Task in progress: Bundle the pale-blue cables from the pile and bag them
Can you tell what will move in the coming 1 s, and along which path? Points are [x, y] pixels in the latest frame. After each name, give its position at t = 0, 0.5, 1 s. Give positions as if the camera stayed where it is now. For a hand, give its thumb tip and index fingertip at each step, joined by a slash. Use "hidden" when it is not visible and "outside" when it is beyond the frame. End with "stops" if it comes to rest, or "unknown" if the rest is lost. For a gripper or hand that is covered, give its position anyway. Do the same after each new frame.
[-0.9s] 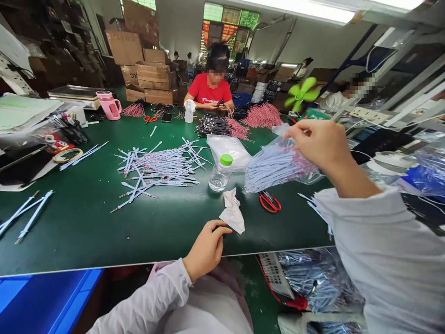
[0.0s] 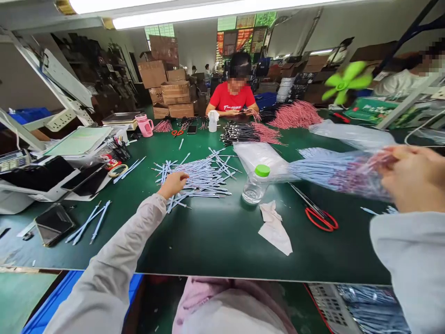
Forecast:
clear bag of pale-blue cables: [342, 173] [322, 188] [322, 188]
left hand: [185, 180]/[189, 179] [204, 170]/[204, 171] [205, 184]/[203, 184]
right hand: [397, 137]/[366, 146] [282, 208]/[279, 206] [274, 231]/[272, 221]

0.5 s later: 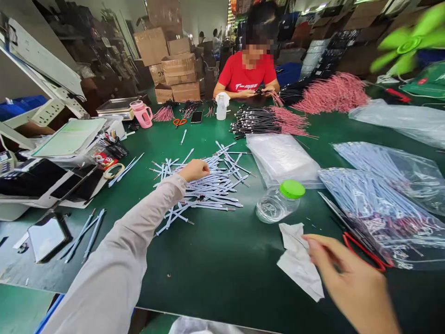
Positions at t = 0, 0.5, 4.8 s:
left hand: [209, 175]/[209, 176] [209, 192]/[208, 192] [238, 325]/outside
right hand: [317, 246]/[311, 239] [299, 267]/[296, 248] unknown

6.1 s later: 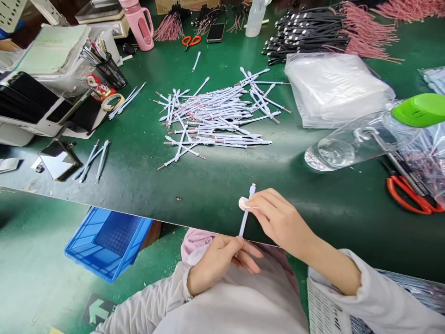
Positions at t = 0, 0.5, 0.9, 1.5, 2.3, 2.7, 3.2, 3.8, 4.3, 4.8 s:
white wiping cloth: [244, 203] [247, 192] [296, 167] [333, 182] stops
single pale-blue cable: [245, 212] [245, 213] [240, 211] [254, 212] [257, 187] [269, 183] [265, 173] [271, 154] hidden hidden
small bundle of pale-blue cables: hidden hidden hidden hidden hidden hidden [247, 138] [257, 145] [263, 150] [276, 148]
left hand: [243, 234]/[262, 257] [241, 238]/[259, 256] [237, 238]/[253, 251] [243, 235]/[269, 257] [239, 204]/[243, 221] [229, 140]/[229, 133] [245, 138]/[240, 149] [256, 152]/[252, 165] [261, 161]/[256, 174] [256, 160]/[254, 172]
right hand: [253, 207]/[247, 210] [253, 196]/[250, 200] [302, 175]/[298, 169] [259, 201]/[263, 210] [264, 165]/[258, 174] [274, 155]/[265, 155] [261, 147]/[253, 148] [271, 126]/[256, 132] [272, 128]/[259, 133] [281, 124]/[272, 132]

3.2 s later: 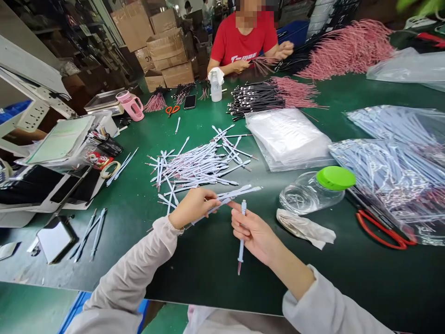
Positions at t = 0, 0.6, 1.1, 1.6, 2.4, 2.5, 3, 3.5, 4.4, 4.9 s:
single pale-blue cable: [242, 237] [243, 216] hidden hidden hidden hidden hidden hidden hidden hidden
small bundle of pale-blue cables: [222, 199] [231, 206] [237, 211] [248, 208] [259, 209] [259, 211] [254, 213] [254, 209] [249, 213] [254, 211]
left hand: [221, 201]/[219, 209] [231, 215]/[232, 225] [236, 224]/[238, 234] [234, 221]/[237, 229] [223, 222]/[225, 236] [221, 220]/[224, 233] [226, 173]/[225, 172] [216, 190]/[218, 197] [232, 209]/[229, 216] [225, 218]/[225, 224]
right hand: [233, 212]/[229, 209] [238, 191]/[229, 193] [239, 192]/[232, 194] [244, 189]/[241, 193] [246, 189]/[249, 196] [246, 189]/[248, 194] [252, 186]/[249, 189] [252, 186]/[247, 190] [240, 193]/[242, 199] [245, 190]/[248, 193]

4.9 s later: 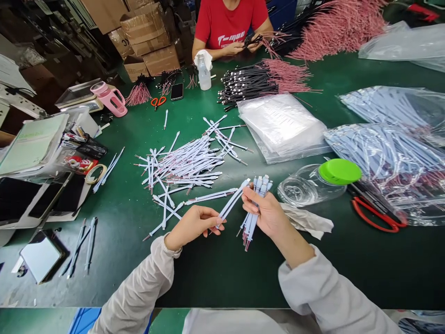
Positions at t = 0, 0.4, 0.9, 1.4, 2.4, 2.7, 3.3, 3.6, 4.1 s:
small bundle of pale-blue cables: [254, 210] [251, 211] [255, 209] [255, 207] [247, 202] [245, 207] [244, 209] [247, 212] [240, 219]
left hand: [224, 219]/[224, 224] [220, 209]/[221, 213] [220, 219]/[221, 226] [199, 171]/[198, 166] [219, 209]/[219, 219] [209, 196]/[214, 200] [187, 180]/[188, 179] [179, 182]/[178, 188] [182, 206]/[179, 212]
right hand: [244, 189]/[247, 191] [252, 181]/[250, 193] [246, 186]/[242, 188] [252, 180]/[247, 195] [242, 178]/[240, 187] [232, 187]/[230, 191] [237, 182]/[235, 191] [233, 187]/[232, 189] [227, 192]/[217, 195]

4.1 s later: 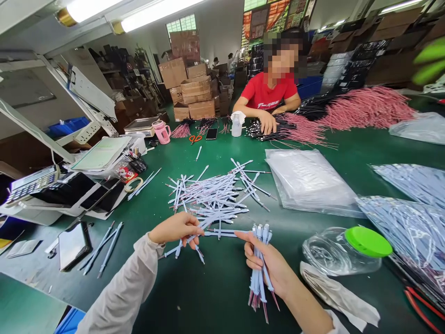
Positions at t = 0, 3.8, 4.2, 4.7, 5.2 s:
small bundle of pale-blue cables: [259, 265] hidden [266, 255] [273, 255] [280, 263]

